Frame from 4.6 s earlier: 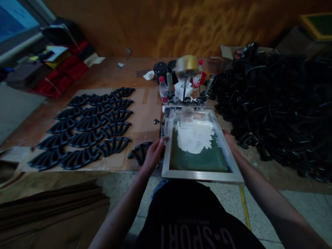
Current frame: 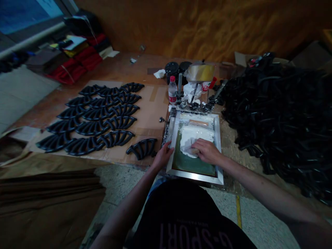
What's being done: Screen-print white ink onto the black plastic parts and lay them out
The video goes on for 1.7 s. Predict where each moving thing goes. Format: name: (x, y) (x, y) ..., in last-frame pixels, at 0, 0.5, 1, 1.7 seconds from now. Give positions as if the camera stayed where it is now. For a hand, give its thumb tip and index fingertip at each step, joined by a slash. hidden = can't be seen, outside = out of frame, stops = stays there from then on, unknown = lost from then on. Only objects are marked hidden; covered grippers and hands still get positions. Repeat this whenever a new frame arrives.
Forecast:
aluminium screen-printing frame: (196, 145) (213, 133) (201, 115) (201, 115)
small translucent squeegee: (190, 146) (199, 103) stops
left hand: (173, 148)/(172, 142) (165, 118)/(176, 121) (182, 149)/(185, 152) (133, 153)/(133, 156)
right hand: (195, 150)/(189, 147) (227, 121)/(225, 122) (188, 148)/(189, 148) (146, 152)/(151, 148)

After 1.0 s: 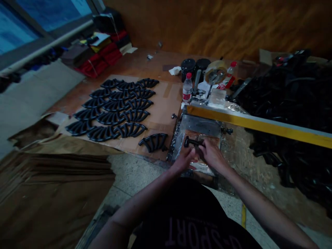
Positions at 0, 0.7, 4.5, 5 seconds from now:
bunch of black plastic handles: (155, 142) (151, 139) (168, 86) (168, 86)
left hand: (194, 146)/(196, 150) (145, 146)/(143, 148) (166, 135)/(169, 130) (166, 133)/(166, 130)
right hand: (199, 147)/(199, 147) (156, 146)/(161, 142) unknown

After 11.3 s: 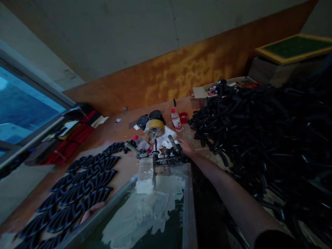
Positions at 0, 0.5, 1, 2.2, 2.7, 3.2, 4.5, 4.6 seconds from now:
white wiping tissue: hidden (201, 147) (173, 218) (154, 224) (152, 224) (155, 207) (153, 226) (153, 236)
right hand: (180, 148)/(177, 144) (203, 152)/(201, 147) (167, 224)/(171, 220) (157, 224)/(158, 226) (156, 224)/(156, 226) (158, 214)/(157, 213) (153, 227)/(155, 231) (153, 229)/(155, 232)

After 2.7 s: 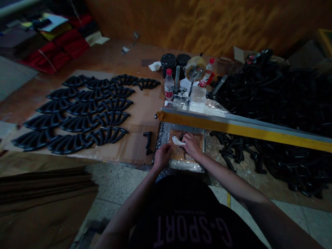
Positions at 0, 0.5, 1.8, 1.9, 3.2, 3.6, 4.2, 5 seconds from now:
black plastic handle: (186, 142) (186, 142) hidden hidden hidden hidden (209, 140) (190, 146)
white wiping tissue: (178, 141) (184, 132) (179, 142) (179, 147) hidden hidden hidden hidden
left hand: (172, 148)/(173, 147) (172, 147)/(172, 147) (174, 150)/(175, 148) (174, 150)/(175, 148) (173, 148)/(173, 150) (172, 148)/(171, 149) (175, 149)/(173, 147) (164, 119)/(166, 118)
right hand: (181, 142)/(181, 142) (185, 136)/(184, 135) (180, 142)/(180, 145) (179, 143)/(180, 146) unknown

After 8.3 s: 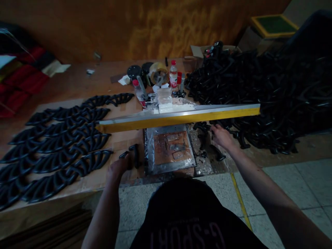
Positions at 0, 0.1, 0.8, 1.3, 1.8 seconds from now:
aluminium screen-printing frame: (174, 114) (174, 114) (176, 142) stops
small translucent squeegee: (165, 100) (165, 100) (165, 100) (169, 145) (169, 143)
right hand: (212, 136)/(208, 132) (201, 135)/(199, 131) (198, 122)/(196, 118) (177, 145)/(174, 146) (172, 146)/(167, 144)

